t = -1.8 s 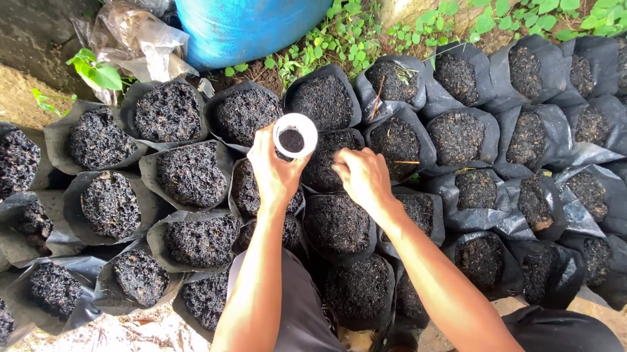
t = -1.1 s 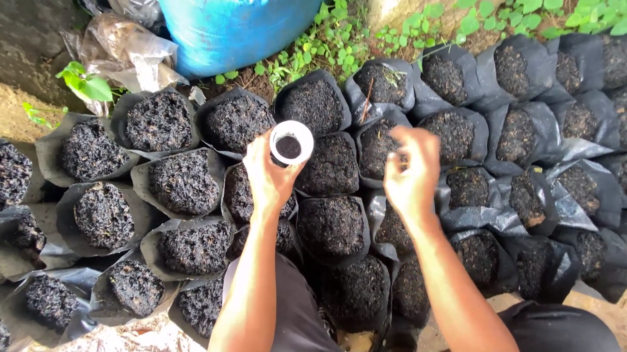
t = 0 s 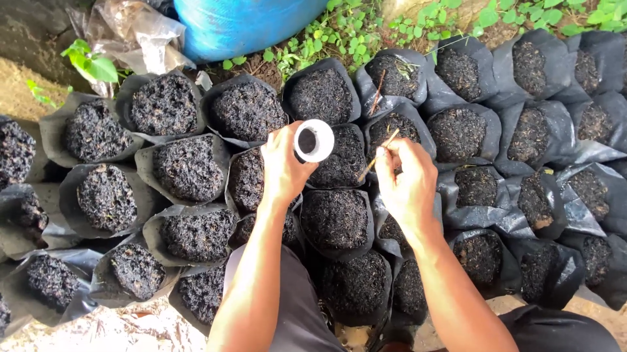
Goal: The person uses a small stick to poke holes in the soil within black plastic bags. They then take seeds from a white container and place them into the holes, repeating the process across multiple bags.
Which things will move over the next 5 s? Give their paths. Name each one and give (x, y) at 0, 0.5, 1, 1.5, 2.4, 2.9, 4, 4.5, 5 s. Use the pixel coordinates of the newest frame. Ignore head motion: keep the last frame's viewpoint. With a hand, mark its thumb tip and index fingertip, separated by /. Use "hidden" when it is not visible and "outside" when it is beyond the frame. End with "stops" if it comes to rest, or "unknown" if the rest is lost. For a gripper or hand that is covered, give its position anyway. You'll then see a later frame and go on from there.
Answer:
white seed container: (313, 141) (313, 140) (283, 129) (280, 128) (296, 135) (297, 135) (308, 141) (277, 135) (244, 109)
small wooden stick: (378, 155) (360, 155) (349, 151) (352, 165) (353, 165) (375, 186) (394, 178) (312, 125) (266, 111)
left hand: (315, 157)/(302, 126) (314, 159)/(300, 125) (292, 140)/(261, 116) (291, 138)/(259, 115) (302, 149)/(280, 121) (302, 149)/(280, 122) (312, 156)/(298, 125) (292, 152)/(262, 122) (253, 130)/(225, 90)
right hand: (382, 149)/(384, 152) (366, 156)/(369, 153) (363, 149)/(363, 149) (365, 161)/(369, 163) (361, 169)/(363, 166) (395, 190)/(398, 188) (412, 181)/(415, 177) (315, 126)/(311, 125) (267, 110)/(265, 108)

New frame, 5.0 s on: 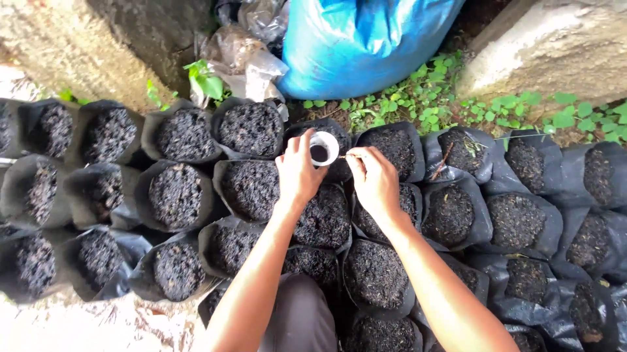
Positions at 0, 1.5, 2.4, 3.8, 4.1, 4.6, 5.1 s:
white seed container: (322, 150) (331, 140) stops
small wooden stick: (347, 157) (470, 127) (468, 106) (458, 129) stops
left hand: (325, 169)/(312, 130) (355, 137)/(373, 133) (379, 133)/(398, 124) (355, 142)/(371, 138) (353, 133)/(362, 135) (356, 141)/(366, 145) (362, 137)/(370, 136)
right hand: (350, 158)/(349, 156) (426, 144)/(424, 141) (424, 140)/(419, 134) (413, 175)/(419, 179) (416, 167)/(412, 173) (424, 177)/(428, 183) (418, 171)/(419, 176)

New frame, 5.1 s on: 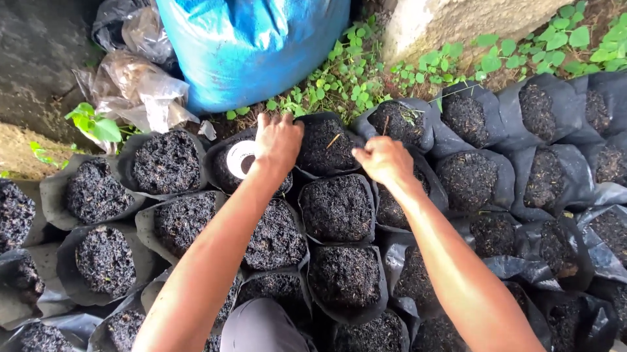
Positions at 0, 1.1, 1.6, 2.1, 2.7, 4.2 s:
small wooden stick: (333, 141) (354, 157) (353, 143) (336, 156) (312, 161) (317, 137)
left hand: (287, 140)/(298, 135) (333, 188)/(342, 180) (328, 189)/(339, 182) (310, 188)/(321, 183) (311, 186)/(319, 183) (298, 130)/(297, 122)
right hand: (357, 158)/(361, 162) (361, 166)/(355, 162) (359, 155)/(353, 151) (347, 163)/(342, 160) (341, 172)/(334, 167) (327, 142)/(318, 140)

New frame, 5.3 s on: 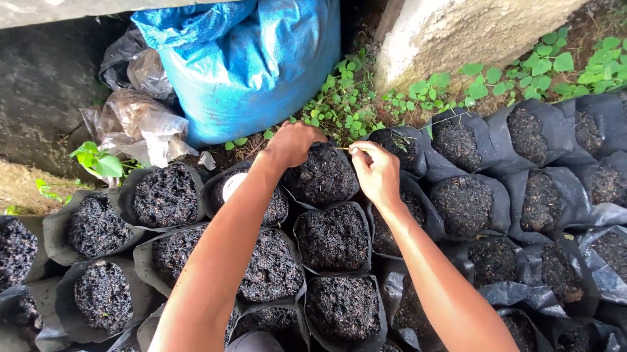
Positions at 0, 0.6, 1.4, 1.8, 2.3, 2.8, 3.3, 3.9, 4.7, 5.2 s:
small wooden stick: (346, 149) (339, 156) (355, 167) (350, 165) (311, 164) (319, 181) (324, 195) (343, 187) (342, 189) (343, 193)
left hand: (301, 146)/(325, 146) (305, 144)/(333, 145) (325, 148)/(351, 153) (293, 150)/(305, 146) (283, 156)/(312, 149) (297, 174)/(304, 172) (309, 214)/(313, 211) (330, 212)/(336, 210) stops
right hand: (356, 153)/(350, 150) (350, 162)/(345, 160) (363, 172)/(357, 172) (358, 165)/(353, 164) (322, 168)/(315, 165) (329, 186)/(324, 182) (334, 192)/(328, 189) (354, 179)/(352, 178) (352, 176)/(350, 176) (351, 189)/(348, 188)

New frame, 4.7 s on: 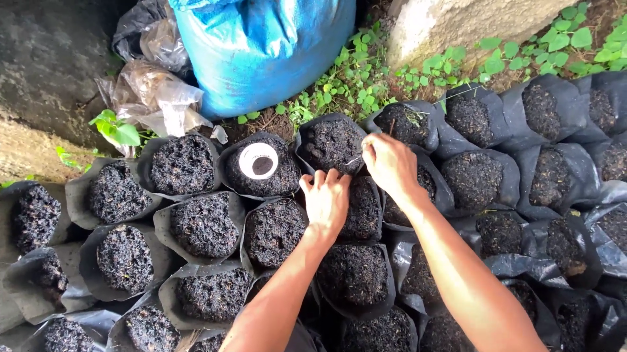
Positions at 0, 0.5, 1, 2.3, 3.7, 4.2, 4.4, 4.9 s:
small wooden stick: (356, 159) (357, 163) (367, 160) (300, 132) hidden hidden (356, 158) (351, 162)
black plastic bag of soil: (331, 145) (333, 144) (335, 143) (315, 149) (333, 145) (333, 146) (331, 146) (327, 148)
left hand: (343, 186)/(347, 184) (345, 186)/(348, 183) (348, 175)/(340, 175) (249, 123)/(256, 121) (330, 184)/(335, 185) (330, 185)/(336, 185) (330, 185)/(337, 183) (322, 183)/(325, 184)
right hand: (366, 146)/(364, 147) (366, 159)/(362, 158) (377, 159)/(374, 159) (312, 137)/(304, 134) (364, 157)/(360, 159) (373, 155)/(370, 155) (368, 154)/(363, 154) (337, 167)/(338, 149)

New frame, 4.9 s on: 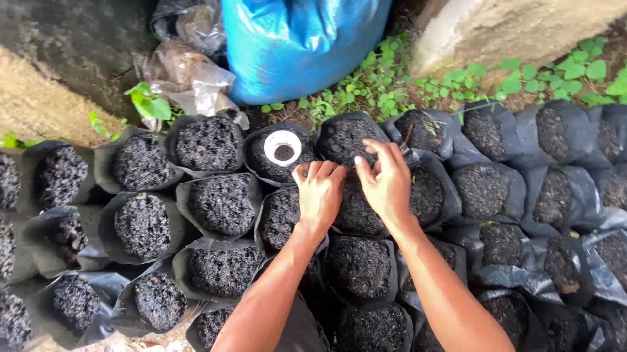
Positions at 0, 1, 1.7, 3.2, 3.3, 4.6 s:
white seed container: (282, 149) (313, 186) (373, 241) (278, 149) (277, 147) (286, 145)
small wooden stick: (370, 158) (359, 164) (359, 164) (359, 164) (359, 164) hidden
left hand: (341, 174)/(344, 176) (327, 199)/(296, 173) (370, 242)/(367, 224) (296, 153)/(254, 141) (295, 153)/(253, 141) (306, 152)/(263, 137)
right hand: (359, 160)/(363, 143) (329, 206)/(321, 198) (365, 240)/(370, 242) (364, 119)/(362, 117) (360, 124)/(354, 124) (353, 156)/(347, 148)

